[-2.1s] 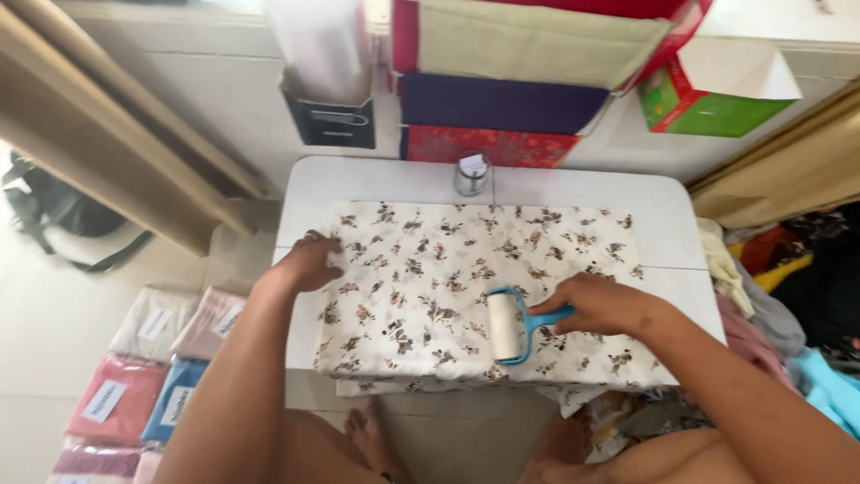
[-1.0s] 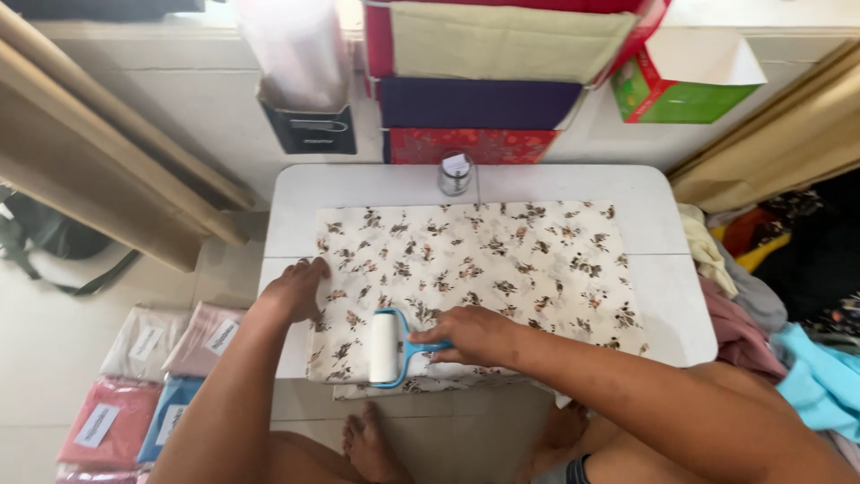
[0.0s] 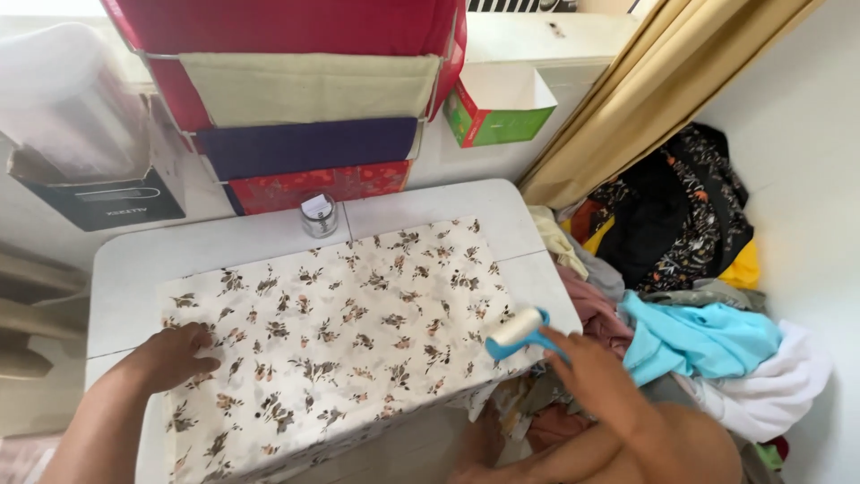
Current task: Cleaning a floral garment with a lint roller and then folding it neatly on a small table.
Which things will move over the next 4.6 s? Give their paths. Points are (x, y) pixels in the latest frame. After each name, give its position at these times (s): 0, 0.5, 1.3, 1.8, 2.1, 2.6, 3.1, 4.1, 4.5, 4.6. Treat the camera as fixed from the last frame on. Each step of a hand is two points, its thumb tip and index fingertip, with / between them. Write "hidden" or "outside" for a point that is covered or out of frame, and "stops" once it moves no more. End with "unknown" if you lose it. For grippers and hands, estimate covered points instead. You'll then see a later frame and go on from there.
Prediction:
blue lint roller: (524, 337) (477, 251) (515, 346) (467, 338) (429, 254) (430, 268) (473, 384) (378, 246) (405, 341) (410, 368)
left hand: (211, 367)/(204, 348) (213, 350)/(207, 306) (217, 352)/(206, 314) (218, 353)/(209, 317) (215, 348)/(207, 312) (217, 351)/(209, 317) (220, 357)/(211, 319) (214, 341)/(208, 310) (220, 348)/(209, 317) (221, 350)/(211, 320)
right hand: (551, 356)/(542, 330) (491, 264)/(495, 244) (534, 370)/(533, 340) (480, 359)/(483, 335) (439, 273)/(447, 250) (441, 292)/(447, 268) (489, 416)/(490, 382) (386, 280)/(392, 250) (413, 375)/(419, 344) (421, 400)/(427, 371)

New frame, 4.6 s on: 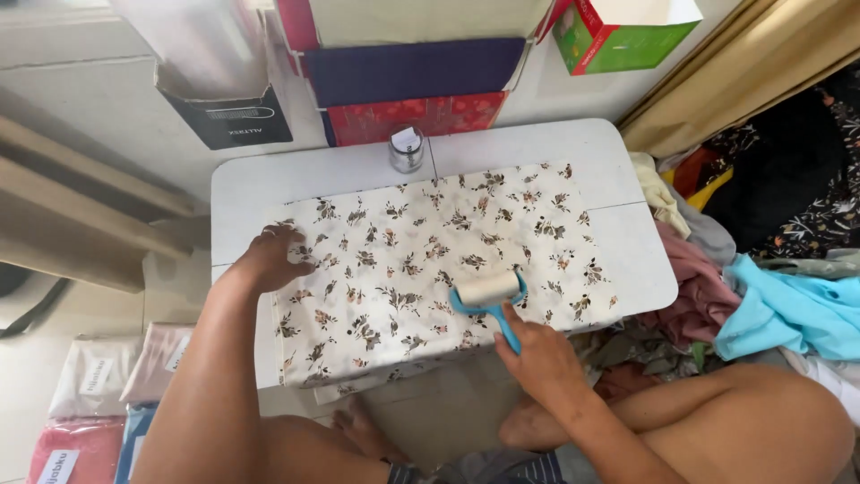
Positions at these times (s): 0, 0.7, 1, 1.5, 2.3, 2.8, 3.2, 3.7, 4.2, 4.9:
blue lint roller: (490, 302) (433, 226) (416, 184) (452, 301) (369, 194) (390, 281) (390, 339) (335, 209) (343, 263) (326, 302)
left hand: (311, 266)/(301, 238) (307, 262)/(302, 229) (302, 257)/(297, 225) (305, 267)/(299, 232) (281, 269)/(278, 233) (275, 269)/(279, 240) (270, 266)/(281, 238) (272, 265)/(272, 237) (268, 264)/(269, 235) (265, 266)/(260, 235)
right hand: (500, 333)/(506, 307) (439, 252)/(445, 229) (422, 210)/(428, 187) (464, 335)/(468, 303) (377, 218)/(383, 196) (398, 313)/(406, 281) (401, 368)/(404, 332) (335, 235)/(349, 211) (345, 294)/(359, 261) (332, 323)/(340, 297)

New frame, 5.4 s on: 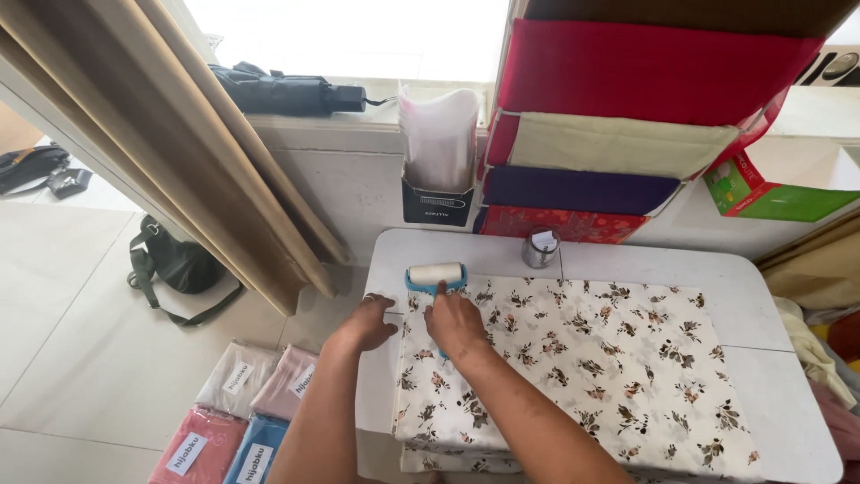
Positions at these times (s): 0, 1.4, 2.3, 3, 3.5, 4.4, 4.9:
blue lint roller: (437, 284) (442, 308) (443, 438) (603, 387) (771, 387) (825, 183) (837, 194)
left hand: (390, 330)/(391, 303) (393, 336)/(392, 309) (383, 352)/(406, 322) (408, 369)/(416, 311) (404, 360)/(413, 305) (426, 312)/(431, 273) (431, 296)/(435, 270)
right hand: (433, 309)/(446, 287) (437, 331)/(450, 311) (457, 470)/(455, 428) (639, 400)/(615, 381) (828, 404)/(781, 375) (846, 185)/outside (689, 306)/(676, 277)

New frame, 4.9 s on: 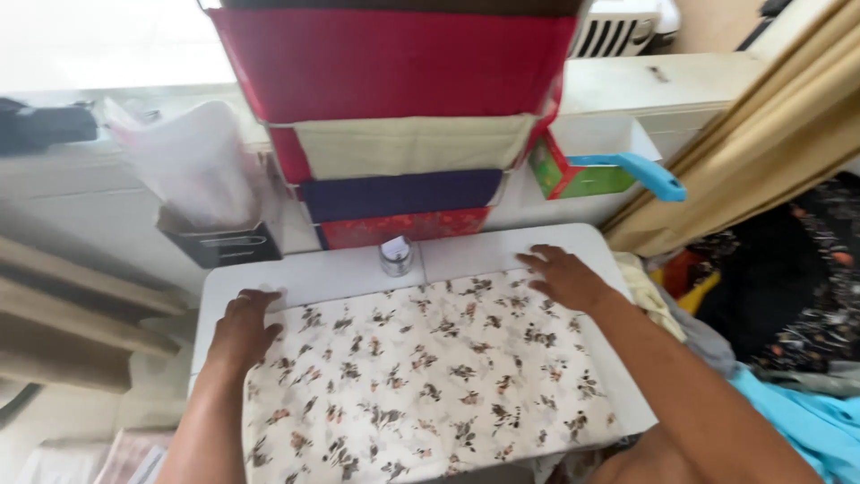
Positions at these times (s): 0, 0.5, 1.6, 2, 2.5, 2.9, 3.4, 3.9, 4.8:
white floral garment: (423, 376) (435, 371) (428, 371) (422, 355) (430, 398) (435, 412) (437, 418) (435, 421) (430, 387)
left hand: (274, 328)/(275, 296) (272, 326)/(271, 318) (263, 308)/(271, 302) (239, 286)/(247, 277) (236, 409)/(243, 398) outside outside (261, 421)/(276, 390) (275, 335)/(279, 324)
right hand: (532, 280)/(518, 254) (542, 275)/(542, 269) (555, 272)/(552, 267) (556, 231)/(552, 225) (597, 350)/(591, 343) (615, 409)/(608, 403) (620, 440)/(612, 435) (580, 371)/(572, 352) (554, 301)/(552, 291)

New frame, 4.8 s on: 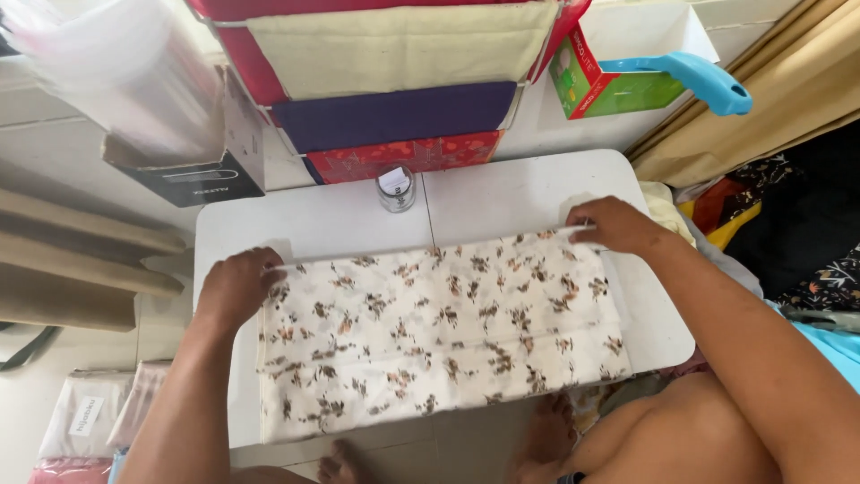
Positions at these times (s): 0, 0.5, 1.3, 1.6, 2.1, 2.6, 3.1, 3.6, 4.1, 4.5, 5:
white floral garment: (438, 331) (434, 318) (437, 308) (437, 313) (440, 318) (432, 320) stops
left hand: (274, 280)/(278, 269) (266, 267)/(264, 249) (277, 335)/(283, 323) (268, 332)/(271, 330) (266, 362)/(277, 351) (276, 329)/(284, 312) (297, 344)/(296, 264) (339, 339)/(317, 274) (344, 354)/(324, 277) (337, 348)/(322, 288) (299, 369)/(302, 343)
right hand: (572, 241)/(570, 230) (559, 219)/(559, 193) (585, 269)/(579, 266) (587, 273)/(578, 270) (597, 302)/(589, 301) (574, 271)/(573, 260) (542, 307)/(536, 228) (515, 301)/(520, 234) (531, 307)/(530, 239) (542, 322)/(535, 261) (588, 326)/(587, 303)

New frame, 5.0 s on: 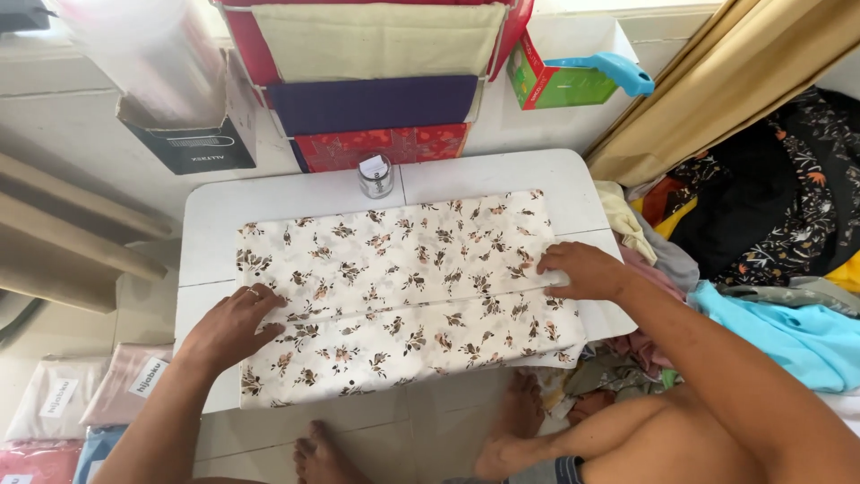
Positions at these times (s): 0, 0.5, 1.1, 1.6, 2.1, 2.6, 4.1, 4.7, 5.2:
white floral garment: (406, 293) (406, 293) (407, 299) (414, 296) (412, 299) (412, 314) (406, 276) (409, 291) (408, 306)
left hand: (278, 331)/(281, 308) (282, 338)/(284, 316) (271, 327)/(274, 323) (281, 338)/(283, 319) (266, 337)/(273, 329) (250, 319)/(260, 312) (231, 208)/(238, 196) (245, 254)/(251, 248) (250, 328)/(257, 325)
right hand: (544, 293)/(543, 273) (551, 290)/(548, 285) (553, 291)/(550, 290) (551, 274)/(549, 271) (552, 285)/(547, 280) (557, 267)/(552, 266) (564, 141)/(560, 134) (559, 222)/(553, 218) (558, 278)/(555, 279)

